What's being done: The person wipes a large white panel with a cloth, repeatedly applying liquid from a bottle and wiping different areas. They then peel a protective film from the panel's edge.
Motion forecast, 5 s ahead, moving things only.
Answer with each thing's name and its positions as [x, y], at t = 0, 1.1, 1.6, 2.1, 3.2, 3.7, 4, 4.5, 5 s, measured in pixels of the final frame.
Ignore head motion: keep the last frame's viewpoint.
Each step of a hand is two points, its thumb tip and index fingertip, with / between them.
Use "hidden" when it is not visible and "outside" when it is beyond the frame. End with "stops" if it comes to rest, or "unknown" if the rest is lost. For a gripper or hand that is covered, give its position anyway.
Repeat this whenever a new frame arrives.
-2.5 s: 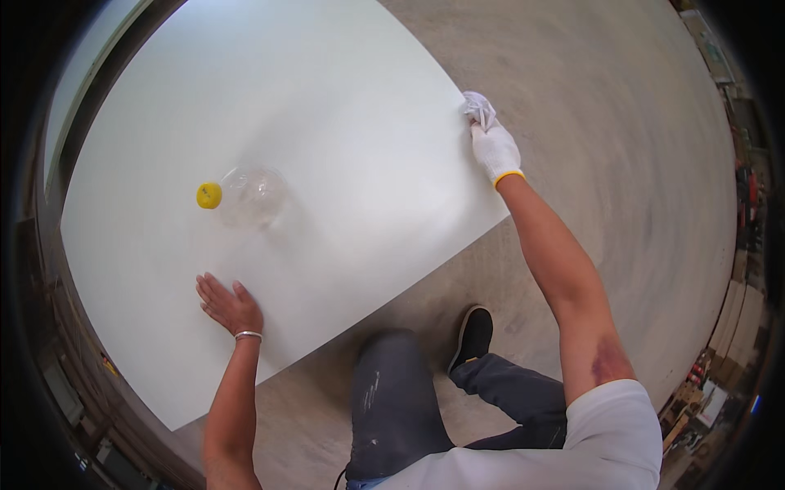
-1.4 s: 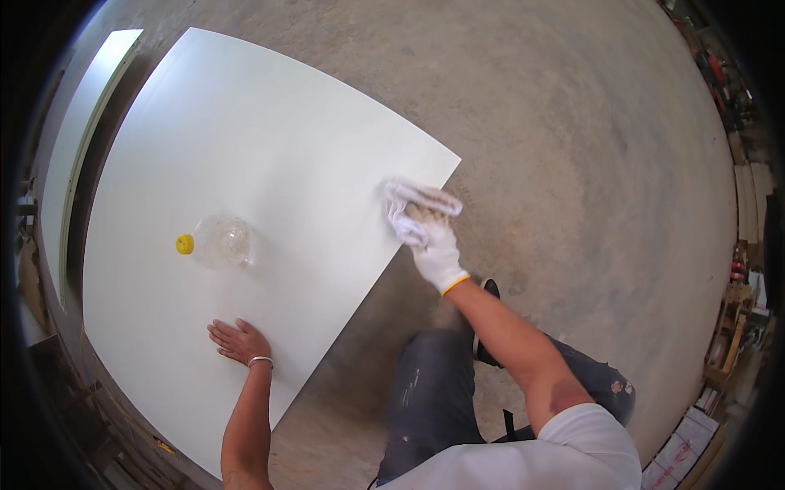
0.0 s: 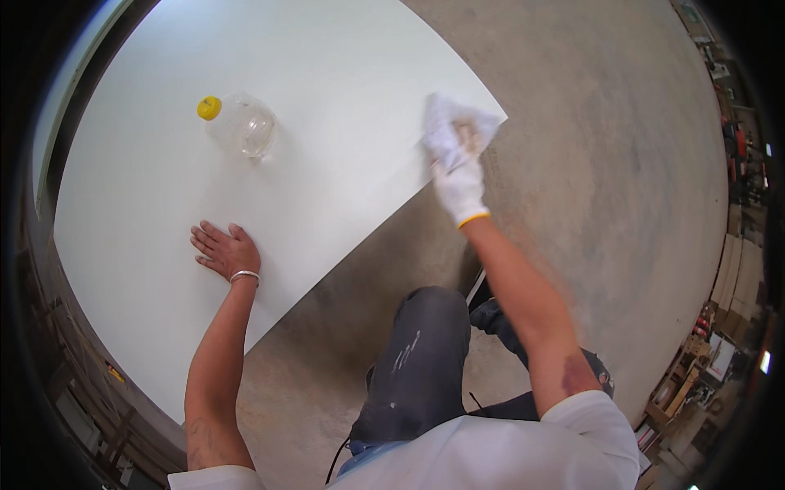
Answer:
white cloth: [456, 127] [341, 242] [420, 148] [381, 134] [239, 347] [433, 129] [321, 221] [419, 150] [256, 272]
left hand: [230, 227]/[202, 222] [239, 215]/[206, 216] [242, 209]/[205, 209] [239, 242]/[214, 208] [234, 255]/[214, 212] [230, 255]/[206, 217] [222, 250]/[202, 219] [356, 285]/[337, 260] [418, 332]/[418, 316]
right hand: [439, 155]/[439, 130] [359, 279]/[339, 253] [420, 186]/[403, 157] [392, 162]/[374, 141] [261, 369]/[243, 354] [419, 152]/[416, 120] [346, 248]/[327, 230] [433, 179]/[416, 157] [288, 291]/[262, 290]

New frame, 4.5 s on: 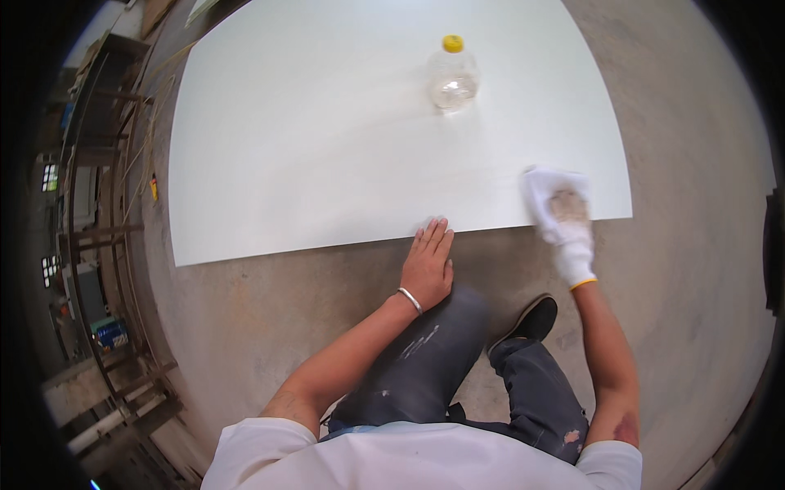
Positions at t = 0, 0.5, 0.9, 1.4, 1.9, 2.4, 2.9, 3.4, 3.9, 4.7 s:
white cloth: [556, 198] [376, 193] [611, 176] [607, 192] [612, 205] [625, 200] [649, 235] [654, 264] [607, 212] [590, 175]
left hand: [446, 262]/[450, 231] [475, 327]/[486, 313] [474, 326]/[485, 312] [467, 287]/[472, 274] [438, 263]/[431, 227] [408, 269]/[406, 227] [397, 265]/[404, 226] [392, 265]/[405, 228] [372, 284]/[387, 248] [425, 133]/[378, 114]
right hand: [552, 227]/[551, 202] [389, 227]/[369, 211] [590, 185]/[595, 163] [593, 213]/[603, 192] [598, 226]/[611, 201] [612, 213]/[628, 193] [665, 251]/[661, 237] [662, 284]/[659, 266] [606, 237]/[615, 206] [600, 212]/[594, 179]

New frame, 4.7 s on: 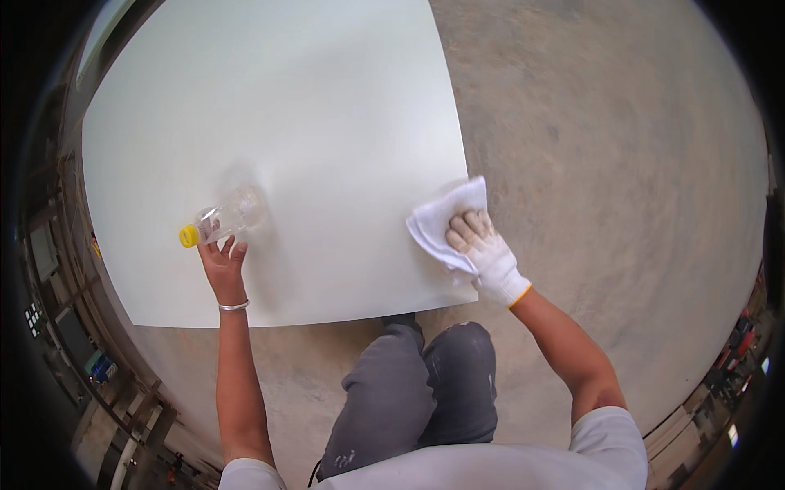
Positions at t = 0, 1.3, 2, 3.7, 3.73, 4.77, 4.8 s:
white cloth: [446, 220] outside outside [396, 323] [397, 327] [362, 176] [356, 144]
clear plastic bottle with yellow cap: [229, 214] [245, 183] [247, 180] [516, 166] [519, 167] [514, 183] [507, 183]
left hand: [238, 237]/[205, 218] [262, 196]/[253, 217] [279, 191]/[267, 210] [518, 152]/[522, 177] [521, 153]/[525, 177] [516, 182]/[512, 205] [516, 185]/[511, 207]
right hand: [456, 262]/[446, 230] [318, 19]/[286, 9] outside [420, 299]/[404, 323] [419, 300]/[404, 323] [388, 147]/[369, 174] [385, 125]/[365, 151]

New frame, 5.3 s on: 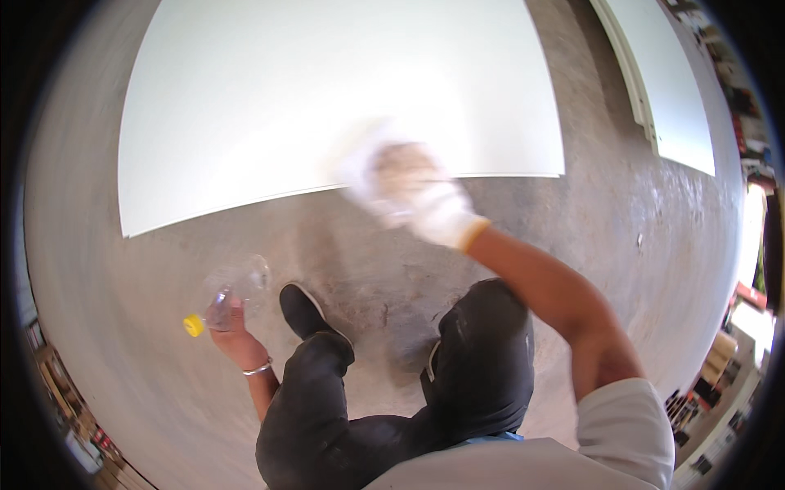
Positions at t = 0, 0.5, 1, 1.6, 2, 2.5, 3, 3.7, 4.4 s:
white cloth: [383, 169] [534, 162] [510, 161] [531, 151] [464, 159] [361, 176] [530, 166] [536, 161] [405, 167]
clear plastic bottle with yellow cap: [233, 292] [308, 111] [343, 82] [333, 81] [352, 84] [357, 79] [346, 79] [337, 73] [348, 70]
left hand: [230, 297]/[218, 290] [311, 115]/[287, 97] [349, 83]/[325, 67] [344, 91]/[309, 77] [368, 97]/[330, 77] [366, 93]/[342, 75] [359, 88]/[330, 69] [353, 84]/[324, 69] [365, 77]/[330, 63]
right hand: [389, 211]/[381, 172] [509, 188]/[521, 156] [484, 177]/[498, 147] [512, 170]/[527, 149] [456, 200]/[450, 164] [364, 211]/[350, 184] [499, 188]/[509, 165] [504, 181]/[514, 158] [380, 213]/[395, 169]

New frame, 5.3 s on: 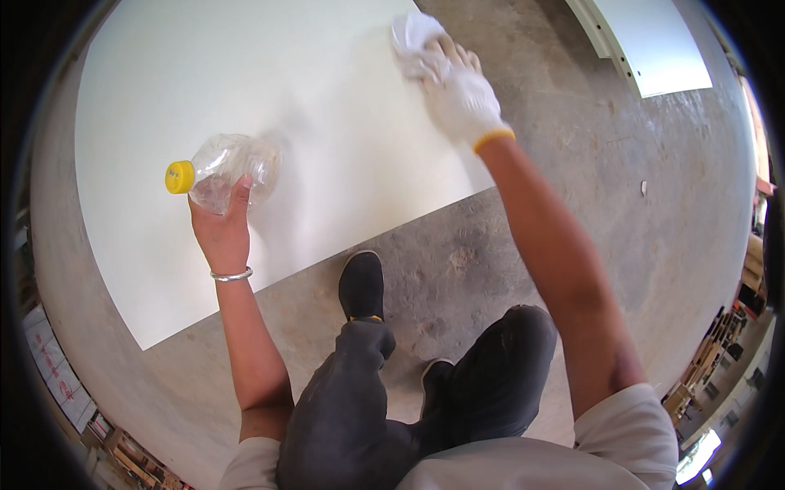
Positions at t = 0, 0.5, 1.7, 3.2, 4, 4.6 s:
white cloth: [418, 45] [418, 46] [443, 119] [358, 213] [431, 157] [423, 111]
clear plastic bottle with yellow cap: [229, 171] [234, 169] [230, 161] [222, 148] [223, 136] [241, 128]
left hand: [245, 175]/[218, 170] [249, 175]/[214, 164] [243, 166]/[214, 154] [235, 153]/[207, 145] [244, 144]/[210, 133] [270, 134]/[228, 122]
right hand: [427, 78]/[416, 54] [429, 86]/[414, 60] [437, 156]/[444, 130] [360, 256]/[350, 223] [432, 192]/[435, 153] [410, 135]/[417, 84]

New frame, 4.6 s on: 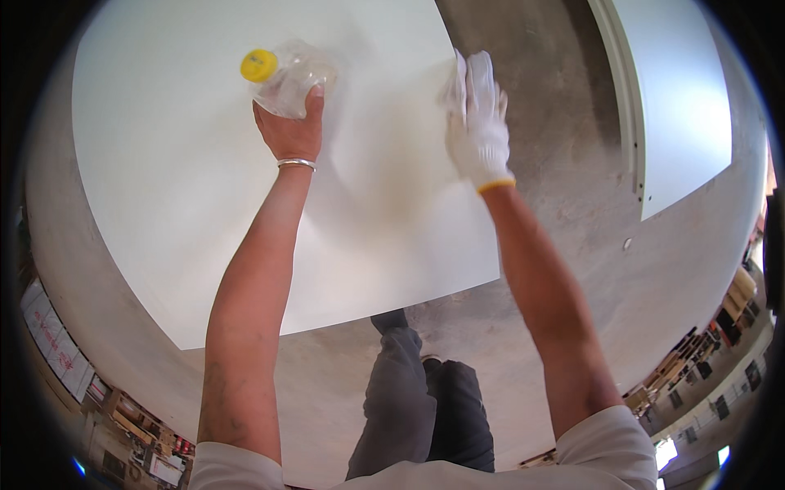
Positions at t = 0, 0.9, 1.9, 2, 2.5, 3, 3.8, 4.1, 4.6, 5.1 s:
white cloth: [470, 86] [451, 251] [399, 109] [398, 88] [444, 195] outside [417, 56] [411, 41] [474, 286] [404, 35]
clear plastic bottle with yellow cap: [296, 78] [280, 184] [300, 191] [301, 190] [303, 190] [297, 177] [288, 167] [289, 160] [291, 149] [292, 138]
left hand: [326, 86]/[280, 71] [301, 177]/[264, 169] [323, 190]/[282, 178] [322, 191]/[281, 178] [327, 188]/[286, 173] [324, 175]/[282, 163] [317, 162]/[284, 155] [301, 142]/[277, 149] [288, 109]/[266, 119] [301, 125]/[276, 128]
right hand: [455, 104]/[468, 63] [459, 259]/[421, 265] [434, 125]/[392, 130] [436, 98]/[394, 105] [479, 207]/[441, 213] outside [447, 92]/[416, 92] [443, 77]/[410, 65] [495, 295]/[471, 297] [431, 53]/[396, 48]

